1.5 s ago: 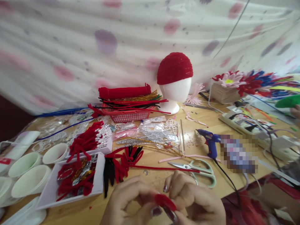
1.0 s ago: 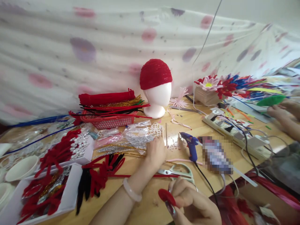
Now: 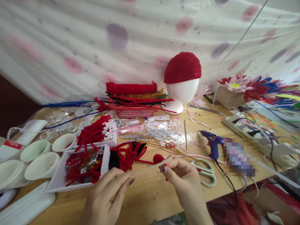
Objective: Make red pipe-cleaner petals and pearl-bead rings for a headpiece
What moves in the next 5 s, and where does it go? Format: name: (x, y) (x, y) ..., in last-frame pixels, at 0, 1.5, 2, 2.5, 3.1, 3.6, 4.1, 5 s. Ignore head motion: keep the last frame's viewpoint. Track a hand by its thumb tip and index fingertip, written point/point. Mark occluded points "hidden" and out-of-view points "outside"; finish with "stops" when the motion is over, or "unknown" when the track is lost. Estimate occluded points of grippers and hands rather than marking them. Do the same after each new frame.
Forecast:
coiled red pipe-cleaner petal: (158, 159) (153, 169) (154, 167) (156, 164) (164, 158) (163, 162) (158, 165) (149, 180)
pale wooden stick: (149, 169) (143, 170) hidden hidden (145, 158) (160, 154) (156, 157) (149, 160)
left hand: (124, 180)/(134, 175) (106, 196)/(119, 176) unknown
right hand: (161, 165)/(165, 172) (170, 180)/(156, 183) (170, 173)/(160, 178) (167, 170)/(162, 175) (167, 163)/(167, 166) (169, 169)/(167, 168) (165, 170)/(164, 173) (182, 167)/(188, 184)

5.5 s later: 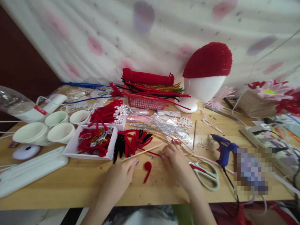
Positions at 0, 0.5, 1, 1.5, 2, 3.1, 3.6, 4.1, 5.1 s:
pale wooden stick: (143, 153) (148, 142) (148, 147) stops
long red pipe cleaner: (169, 159) (186, 159) (196, 160) (205, 171) (187, 157) (206, 152) (185, 148) (147, 159) (154, 182)
left hand: (133, 161)/(139, 159) (142, 157)/(146, 149) (144, 159)/(150, 162) (142, 166)/(145, 165) (148, 168)/(150, 173) (137, 159)/(137, 143) (132, 156)/(137, 162) (132, 165)/(131, 173) (125, 169)/(126, 179)
right hand: (164, 153)/(161, 157) (182, 156)/(181, 162) (173, 154)/(172, 159) (189, 142)/(180, 158) (196, 134)/(186, 145) (216, 145)/(205, 146) (200, 140)/(192, 143) (151, 164)/(147, 154) (143, 167)/(139, 179)

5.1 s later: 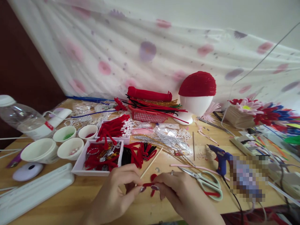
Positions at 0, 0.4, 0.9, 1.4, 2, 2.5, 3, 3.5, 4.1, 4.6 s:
long red pipe cleaner: (178, 189) (149, 178) (201, 179) (190, 190) (211, 191) (209, 188) (213, 189) (225, 190) (215, 188) (213, 190)
left hand: (140, 183)/(143, 193) (146, 171)/(146, 180) (151, 186)/(154, 195) (158, 169)/(157, 176) (161, 177)/(161, 183) (157, 184)/(161, 194) (159, 189)/(163, 193) (153, 186)/(165, 185) (157, 183)/(162, 187) (151, 183)/(160, 180)
right hand: (157, 180)/(154, 192) (149, 183)/(151, 200) (168, 188)/(172, 198) (167, 179)/(165, 192) (170, 178)/(165, 183) (170, 182)/(163, 189) (174, 181)/(166, 189) (182, 177)/(175, 183) (175, 181)/(167, 189) (173, 179)/(166, 187)

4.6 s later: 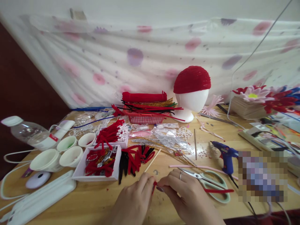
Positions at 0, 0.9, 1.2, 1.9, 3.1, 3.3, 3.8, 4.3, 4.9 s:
long red pipe cleaner: (208, 191) (208, 193) (207, 194) (160, 183) (209, 197) (163, 197) (157, 184) (197, 184) (158, 186)
left hand: (144, 186)/(156, 182) (147, 179)/(151, 185) (148, 184)/(153, 194) (152, 176)/(159, 174) (156, 191)/(156, 203) (154, 189)/(156, 196) (154, 186)/(156, 190) (155, 189)/(152, 194) (154, 184)/(156, 188)
right hand: (164, 181)/(157, 189) (163, 182)/(157, 189) (164, 187)/(157, 193) (163, 182)/(157, 187) (168, 196)/(161, 211) (163, 195)/(160, 212) (157, 188)/(152, 188) (161, 190)/(157, 202) (157, 187)/(150, 187)

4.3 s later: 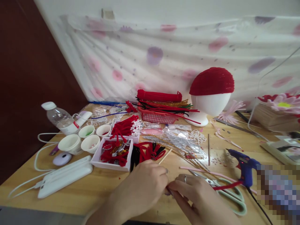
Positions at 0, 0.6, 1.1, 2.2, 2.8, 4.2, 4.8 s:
long red pipe cleaner: (216, 188) (177, 182) (190, 188) (179, 173) (173, 172) (179, 177) (173, 192)
left hand: (168, 185)/(165, 190) (174, 179)/(174, 183) (168, 175)/(174, 180) (176, 174)/(179, 178) (169, 170)/(175, 172) (165, 173)/(173, 178) (171, 193)/(170, 196)
right hand: (175, 187)/(170, 198) (175, 183)/(169, 181) unknown

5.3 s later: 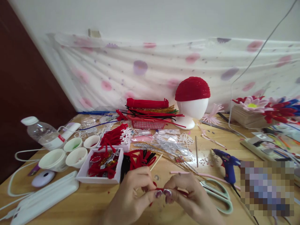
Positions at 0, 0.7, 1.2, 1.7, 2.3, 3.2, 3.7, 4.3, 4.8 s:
long red pipe cleaner: (178, 192) (165, 191) (229, 216) (177, 193) (158, 175) (158, 184) (157, 192) (178, 189) (156, 175)
left hand: (159, 189)/(155, 203) (156, 174)/(161, 180) (155, 179)/(156, 187) (159, 184)/(159, 190) (151, 172)/(159, 172) (155, 181)/(156, 187) (160, 191)/(158, 193) (155, 181)/(154, 192) (154, 174)/(154, 181)
right hand: (162, 188)/(161, 201) (159, 179)/(155, 181) (164, 189)/(159, 198) (161, 188)/(157, 192) (157, 178)/(152, 180) (156, 184)/(152, 190) (159, 187)/(158, 200) (161, 184)/(160, 193) (157, 180)/(154, 183)

